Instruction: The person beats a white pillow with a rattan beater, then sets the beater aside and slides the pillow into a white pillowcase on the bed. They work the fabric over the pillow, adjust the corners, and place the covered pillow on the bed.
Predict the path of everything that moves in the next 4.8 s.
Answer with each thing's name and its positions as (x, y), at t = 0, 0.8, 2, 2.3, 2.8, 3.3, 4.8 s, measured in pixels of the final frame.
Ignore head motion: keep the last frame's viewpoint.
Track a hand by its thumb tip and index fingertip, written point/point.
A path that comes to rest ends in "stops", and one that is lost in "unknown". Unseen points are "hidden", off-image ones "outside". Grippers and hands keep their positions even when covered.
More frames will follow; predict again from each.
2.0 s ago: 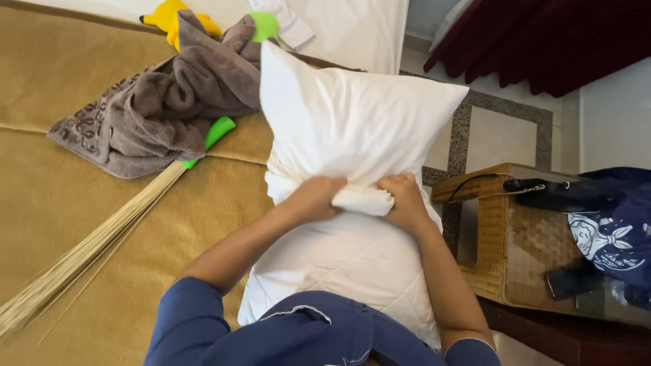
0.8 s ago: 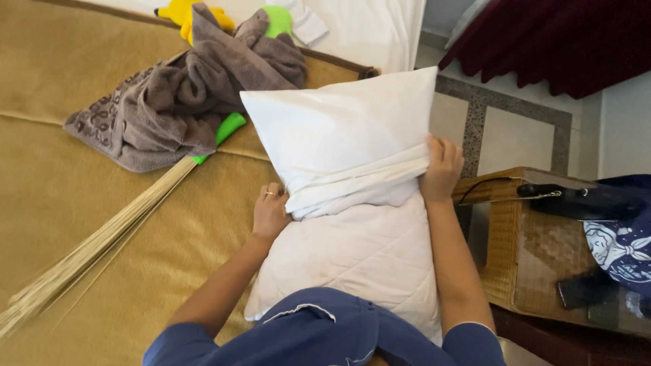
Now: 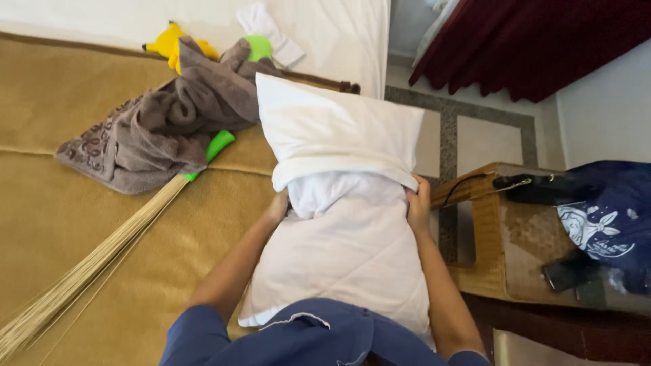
white quilted pillow: (343, 219) (337, 162) (376, 207) (366, 204) (353, 230) (352, 256) (348, 285)
white pillowcase: (341, 132) (384, 55) (385, 100) (362, 108) (357, 137) (354, 152) (349, 176)
left hand: (290, 180)/(300, 177) (395, 118)/(400, 85) (336, 194)/(316, 203) (331, 204)/(317, 211) (309, 209)/(288, 194) (326, 221)/(322, 207) (312, 247)/(313, 229)
right hand: (410, 187)/(412, 172) (435, 155)/(427, 128) (443, 167)/(441, 167) (371, 147)/(387, 116) (336, 209)/(339, 204) (350, 231)/(346, 223) (393, 261)/(407, 245)

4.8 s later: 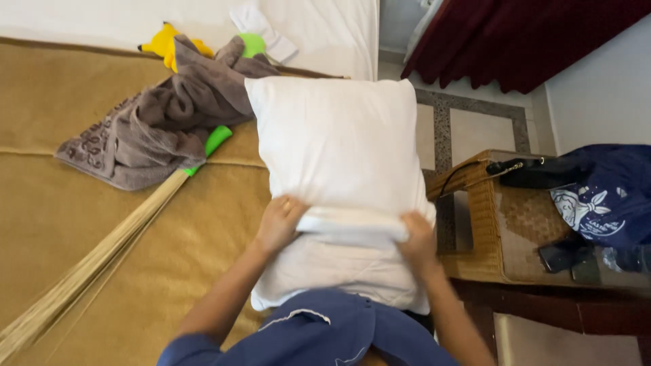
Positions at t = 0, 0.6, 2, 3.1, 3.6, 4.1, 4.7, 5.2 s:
white quilted pillow: (343, 259) (330, 236) (389, 191) (376, 211) (375, 224) (364, 236) (365, 236) (319, 210)
white pillowcase: (341, 153) (341, 146) (417, 117) (396, 131) (397, 138) (384, 140) (375, 145) (367, 121)
left hand: (306, 224)/(307, 206) (300, 199)/(303, 188) (360, 142)/(351, 133) (360, 166)/(355, 147) (341, 181)/(336, 170) (302, 188)/(301, 185) (277, 192)/(262, 202) (364, 275)/(396, 247)
right hand: (387, 234)/(400, 219) (408, 225)/(415, 226) (389, 202)/(413, 170) (429, 197)/(440, 194) (407, 206)/(411, 203) (414, 211)/(415, 202) (436, 208)/(442, 193) (383, 166)/(378, 148)

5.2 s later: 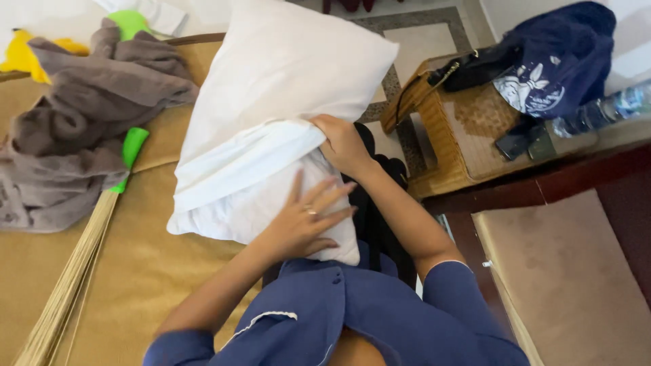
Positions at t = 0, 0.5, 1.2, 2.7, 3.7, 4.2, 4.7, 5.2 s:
white quilted pillow: (264, 203) (273, 197) (273, 207) (353, 128) (373, 76) (366, 77) (349, 97) (247, 193)
white pillowcase: (280, 91) (279, 98) (289, 105) (348, 72) (400, 46) (387, 47) (359, 66) (275, 127)
left hand: (333, 249)/(353, 211) (338, 224)/(340, 214) (335, 167)/(323, 133) (250, 59)/(257, 24) unknown
right hand: (315, 134)/(303, 116) (346, 121)/(354, 121) (360, 155)/(370, 178) (487, 122)/(498, 139) (413, 146)/(428, 130) (390, 147)/(401, 132) (384, 162)/(390, 160) (385, 187)/(415, 210)

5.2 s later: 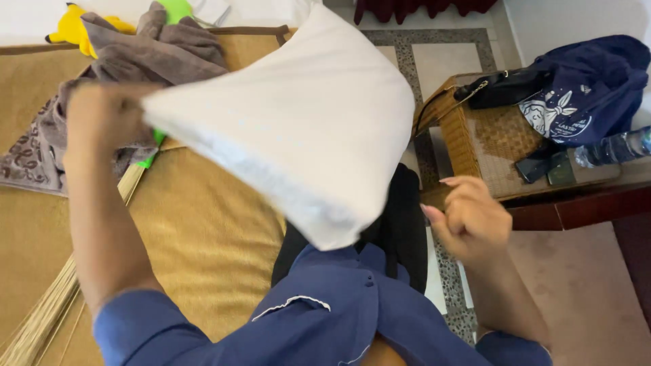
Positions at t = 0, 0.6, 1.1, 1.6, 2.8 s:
white quilted pillow: (275, 188) (275, 218) hidden hidden hidden
white pillowcase: (310, 127) (324, 140) (293, 113) (320, 61) outside
left hand: (141, 106)/(156, 93) (193, 144)/(206, 123) (251, 64)/(240, 84) (287, 36)/(266, 43) outside/(219, 1)
right hand: (426, 199)/(455, 225) (423, 132)/(427, 137) (403, 87)/(386, 105) (388, 29)/(375, 43) outside

